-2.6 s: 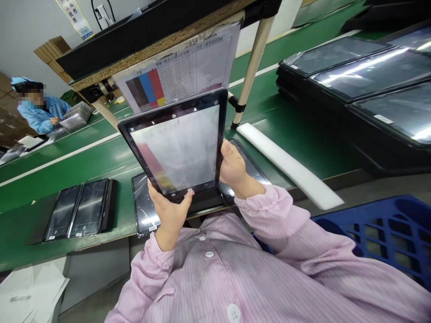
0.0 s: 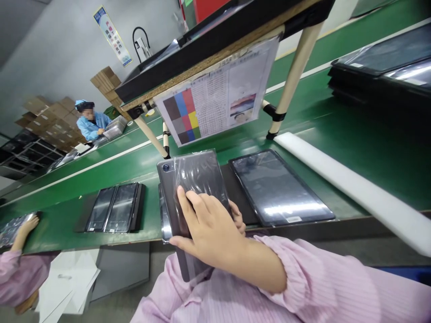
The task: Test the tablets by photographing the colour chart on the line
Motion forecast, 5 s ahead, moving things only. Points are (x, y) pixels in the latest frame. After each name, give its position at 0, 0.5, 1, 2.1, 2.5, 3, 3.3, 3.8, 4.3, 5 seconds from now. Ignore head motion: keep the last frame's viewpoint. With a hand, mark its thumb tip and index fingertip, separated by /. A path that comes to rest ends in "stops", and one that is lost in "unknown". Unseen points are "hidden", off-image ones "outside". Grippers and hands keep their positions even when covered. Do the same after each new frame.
black tablet in plastic film: (195, 206) (199, 202) (253, 171) (223, 194) (239, 222) stops
black tablet in plastic film: (279, 187) (279, 187) (279, 187) (274, 190) (280, 187) (319, 204) (311, 197) (232, 165) (207, 161) (207, 160)
right hand: (168, 240)/(178, 188) (170, 239)/(179, 192) (231, 210)/(237, 159) (277, 157)/(273, 157) (290, 142)/(281, 145) (340, 167)/(355, 150) (341, 167)/(340, 150) (274, 129)/(269, 111) (254, 132)/(227, 134) (258, 133)/(232, 137)

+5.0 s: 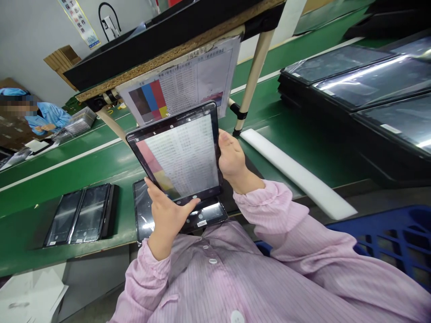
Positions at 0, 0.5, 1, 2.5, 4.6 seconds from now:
black tablet in plastic film: (178, 157) (177, 160) (206, 178) (232, 176) (232, 176)
left hand: (197, 198)/(142, 178) (184, 199)/(139, 180) (171, 185)/(168, 174) (186, 200)/(186, 190) (101, 235)/(101, 234)
right hand: (221, 130)/(200, 134) (223, 130)/(201, 139) (245, 149)/(231, 121) (237, 174)/(226, 171) (205, 184)/(202, 182)

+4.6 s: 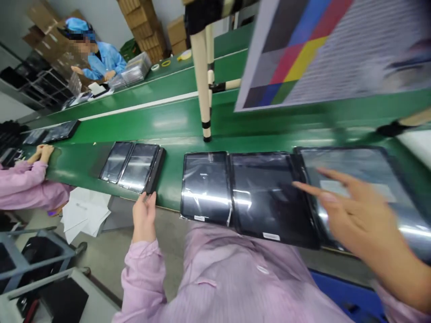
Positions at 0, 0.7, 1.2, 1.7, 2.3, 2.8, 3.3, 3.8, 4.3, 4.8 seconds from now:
black tablet in plastic film: (116, 161) (116, 161) (169, 177) (265, 186) stops
black tablet in plastic film: (139, 167) (138, 165) (223, 184) (409, 205) stops
black foam tray sheet: (127, 164) (125, 166) (193, 185) (304, 196) stops
white foam strip: (418, 146) (418, 146) (418, 146) outside outside outside outside outside outside outside
left hand: (145, 191)/(145, 190) (130, 193)/(136, 192) unknown
right hand: (319, 194)/(297, 186) (153, 164)/(156, 165) (257, 180)/(256, 172) unknown

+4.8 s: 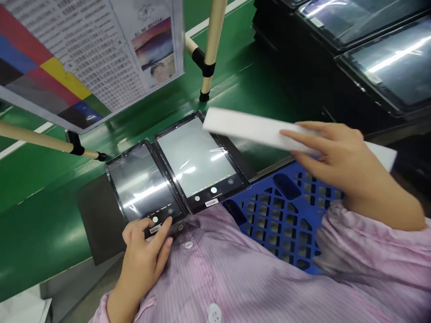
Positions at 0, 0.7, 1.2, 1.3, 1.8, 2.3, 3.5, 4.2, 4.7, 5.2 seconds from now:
black tablet in plastic film: (143, 188) (143, 194) (143, 197) (142, 198) (69, 207) (60, 204) hidden (104, 232) outside outside
black tablet in plastic film: (199, 161) (199, 161) (199, 161) (199, 161) (199, 161) (199, 161) (199, 161) (199, 161) (220, 161) (140, 175)
white foam strip: (300, 138) (266, 139) stops
left hand: (162, 234)/(168, 220) (134, 226)/(110, 208) (117, 215)/(120, 203) (120, 216)/(120, 203) (70, 237)/(68, 213) (147, 210)/(53, 222) (63, 252)/(54, 228) (83, 227)/(81, 214) (210, 209)/(189, 173) (142, 240)/(89, 204)
right hand: (292, 147)/(286, 131) (230, 173)/(235, 135) (224, 159)/(233, 127) (213, 158)/(218, 127) (158, 187)/(140, 145) (155, 166)/(137, 152) unknown

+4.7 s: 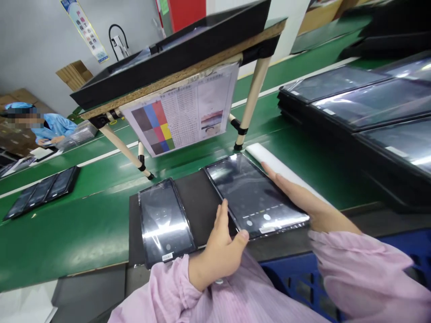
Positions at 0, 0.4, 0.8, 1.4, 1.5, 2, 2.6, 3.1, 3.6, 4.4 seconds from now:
black tablet in plastic film: (255, 196) (203, 182) (180, 177) (179, 176) (182, 180) (199, 195) (228, 200) stops
left hand: (245, 231)/(226, 200) (198, 225)/(163, 195) (196, 218)/(145, 200) (193, 218)/(145, 201) (164, 220)/(140, 200) (164, 212)/(158, 196) (198, 224)/(188, 202) (152, 228)/(155, 217) (161, 230)/(164, 220) (174, 255)/(151, 215)
right hand: (270, 170)/(259, 162) (253, 171)/(230, 153) (223, 168)/(196, 169) (223, 170)/(197, 170) (227, 170)/(197, 168) (236, 171)/(229, 133) (243, 172)/(229, 160) (238, 193)/(223, 185) (250, 191)/(239, 194) (224, 193)/(217, 193)

